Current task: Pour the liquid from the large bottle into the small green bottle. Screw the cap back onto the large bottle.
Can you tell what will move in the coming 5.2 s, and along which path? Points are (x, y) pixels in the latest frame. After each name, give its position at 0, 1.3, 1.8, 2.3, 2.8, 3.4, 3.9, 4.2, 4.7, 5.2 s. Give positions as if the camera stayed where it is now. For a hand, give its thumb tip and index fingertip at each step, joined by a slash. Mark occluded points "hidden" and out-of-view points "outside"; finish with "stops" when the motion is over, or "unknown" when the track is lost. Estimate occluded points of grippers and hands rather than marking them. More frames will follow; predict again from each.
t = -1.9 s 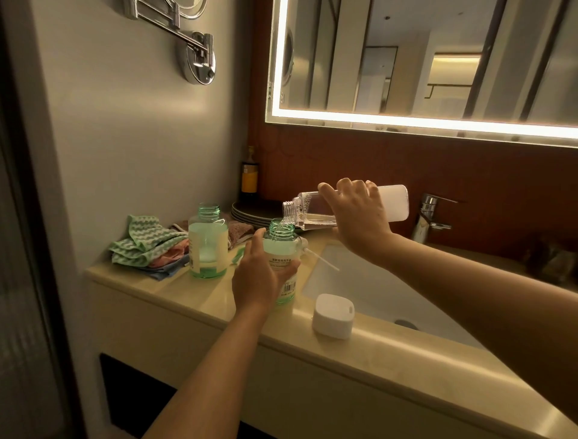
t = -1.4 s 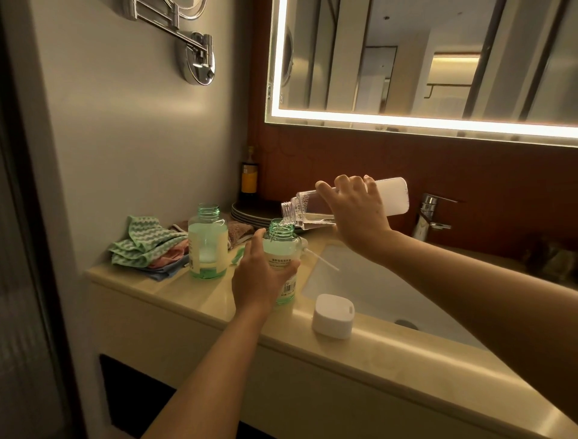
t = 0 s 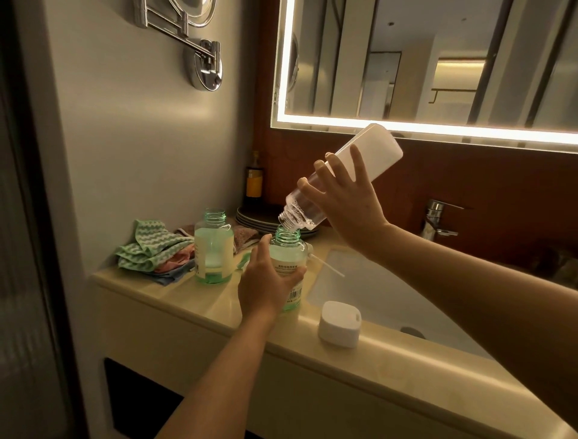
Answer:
large clear frosted bottle: (343, 177) (428, 298) (428, 298) (428, 298) (428, 298) (423, 295) stops
white oval cap: (340, 324) (340, 324) (340, 324) (329, 317) (453, 206) (427, 221) (424, 220) (424, 221) stops
left hand: (305, 263)/(269, 232) (351, 309)/(340, 275) (313, 304)/(315, 292) (298, 291)/(304, 283) (417, 270)/(377, 232) (441, 284)/(396, 240) stops
right hand: (339, 218)/(317, 184) (390, 286)/(410, 252) (333, 321)/(340, 281) (310, 321)/(328, 285) (421, 206)/(441, 180) (402, 221)/(409, 203) (407, 218)/(404, 198) (407, 219)/(404, 199) (400, 219)/(401, 190) (409, 220)/(399, 191)

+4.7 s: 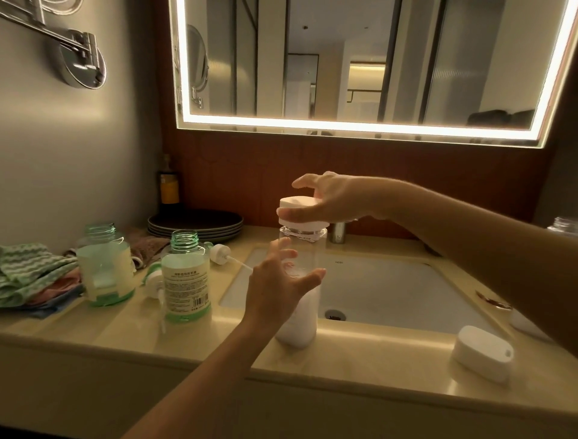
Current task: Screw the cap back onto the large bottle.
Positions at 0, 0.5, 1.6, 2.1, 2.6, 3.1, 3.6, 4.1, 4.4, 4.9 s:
large clear frosted bottle: (301, 282) (301, 282) (300, 283) (300, 284) (300, 283) (300, 284) (300, 285) (297, 284) (281, 274) (219, 244)
white oval cap: (303, 213) (304, 214) (299, 213) (299, 214) (302, 221) (302, 219) (300, 223) (305, 220) (286, 208) (222, 194)
small green bottle: (186, 278) (186, 278) (186, 278) (186, 278) (186, 278) (186, 278) (186, 278) (186, 278) (186, 278) (172, 278)
left hand: (326, 267)/(290, 233) (326, 266)/(290, 232) (326, 267)/(291, 234) (326, 266)/(290, 234) (326, 267)/(289, 234) (326, 267)/(290, 234) (327, 267)/(289, 233) (248, 267)/(230, 260) (197, 269)/(154, 259) (192, 276)/(159, 246)
right hand: (278, 211)/(288, 184) (286, 212)/(283, 185) (275, 223)/(281, 193) (277, 216)/(280, 195) (279, 204)/(285, 182) (277, 220)/(280, 199) (262, 201)/(309, 211) (285, 251)/(311, 207) (264, 277)/(281, 246) (201, 247)/(226, 229)

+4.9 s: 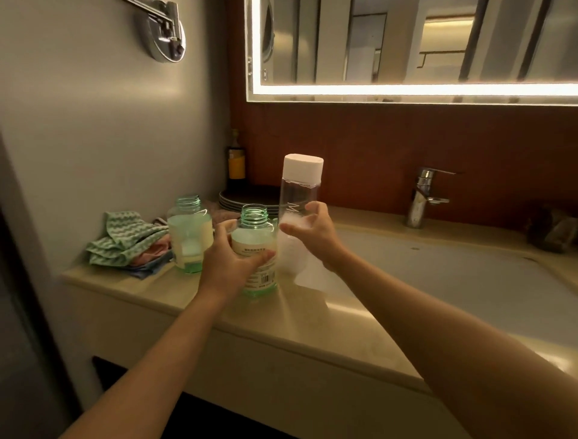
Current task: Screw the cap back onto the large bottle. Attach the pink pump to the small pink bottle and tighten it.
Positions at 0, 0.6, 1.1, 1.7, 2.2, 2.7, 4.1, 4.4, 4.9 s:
large clear frosted bottle: (296, 222) (283, 220) (283, 220) (283, 220) (283, 220) (283, 220) hidden hidden hidden
white oval cap: (303, 168) (284, 169) (284, 169) (284, 169) (284, 169) (284, 169) hidden hidden hidden
small green bottle: (255, 253) (257, 255) (437, 297) (552, 323) (544, 324) (397, 284) (380, 287) stops
left hand: (272, 252)/(241, 220) (276, 257)/(243, 222) (455, 303)/(411, 250) outside/(520, 268) outside/(519, 266) (425, 290)/(386, 241) outside outside outside
right hand: (279, 224)/(302, 206) (287, 221)/(312, 202) (488, 264)/(501, 251) outside outside (551, 262)/(555, 238) outside outside outside

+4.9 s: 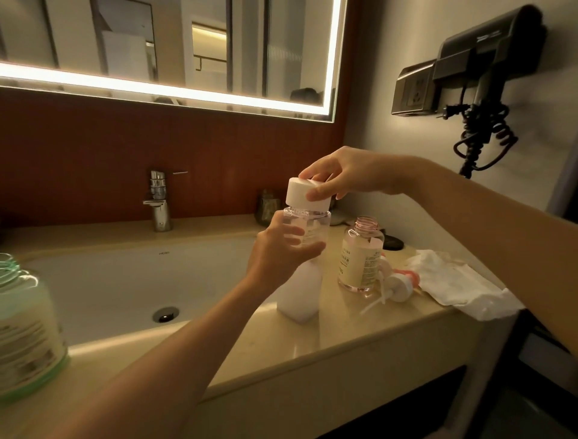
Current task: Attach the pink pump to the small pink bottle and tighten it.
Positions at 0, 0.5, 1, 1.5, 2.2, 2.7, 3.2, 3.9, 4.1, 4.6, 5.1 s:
right hand: (303, 194)/(294, 181) (307, 195)/(293, 178) (307, 194)/(292, 177) (291, 192)/(299, 176) (287, 193)/(287, 171) (285, 190)/(284, 161) (282, 193)/(280, 171) (281, 195)/(287, 179) (274, 187)/(293, 180) (286, 195)/(281, 179) (285, 191)/(285, 171)

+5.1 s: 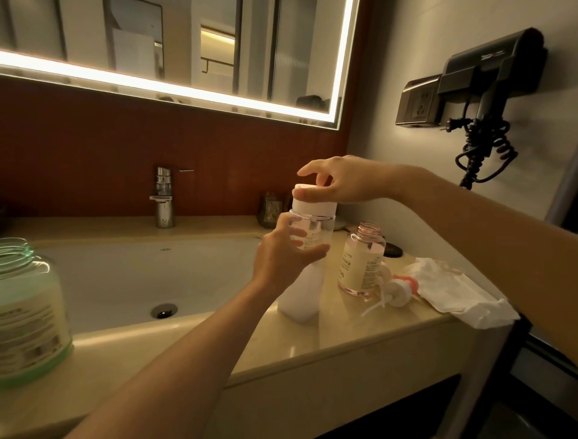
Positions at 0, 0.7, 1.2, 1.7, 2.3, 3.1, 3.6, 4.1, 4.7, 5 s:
white oval cap: (313, 201) (313, 202) (313, 205) (327, 197) (335, 195) stops
large clear frosted bottle: (305, 262) (304, 263) (305, 262) (320, 251) (328, 239) stops
small pink bottle: (361, 261) (361, 261) (361, 261) (361, 261) (361, 261) (371, 262) (372, 268) (366, 274) stops
pink pump with tube: (397, 291) (397, 291) (397, 291) (397, 291) (397, 291) (410, 298) (428, 245) (450, 178) (381, 222) (380, 231)
left hand: (329, 241)/(300, 216) (329, 241)/(299, 215) (330, 242)/(300, 216) (343, 236)/(314, 207) (377, 259)/(354, 235) (391, 252)/(362, 229) (393, 261)/(363, 236) (388, 267)/(358, 235) (386, 264)/(355, 238) (384, 264)/(353, 237)
right hand: (294, 192)/(294, 174) (303, 200)/(294, 176) (286, 189)/(306, 190) (393, 213)/(405, 231) (383, 269)/(401, 287) (389, 279)/(401, 290) (420, 222)/(425, 231) (447, 166)/(474, 157) (367, 221)/(386, 188) (364, 232)/(385, 197)

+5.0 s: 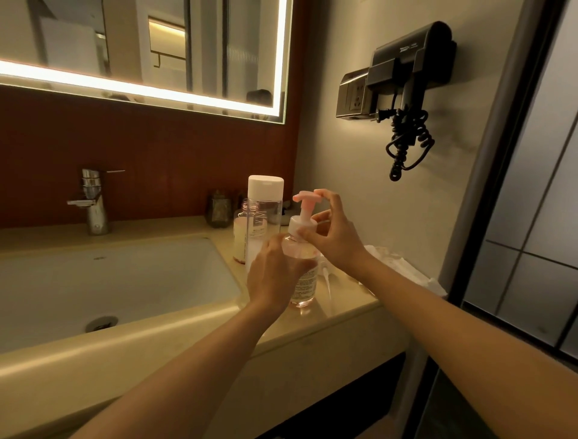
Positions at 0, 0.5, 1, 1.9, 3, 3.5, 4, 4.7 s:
right hand: (293, 224)/(314, 188) (290, 225)/(305, 212) (286, 221)/(309, 213) (288, 226)/(302, 207) (286, 232)/(297, 205) (296, 232)/(293, 210) (287, 232)/(292, 206) (291, 228)/(303, 208)

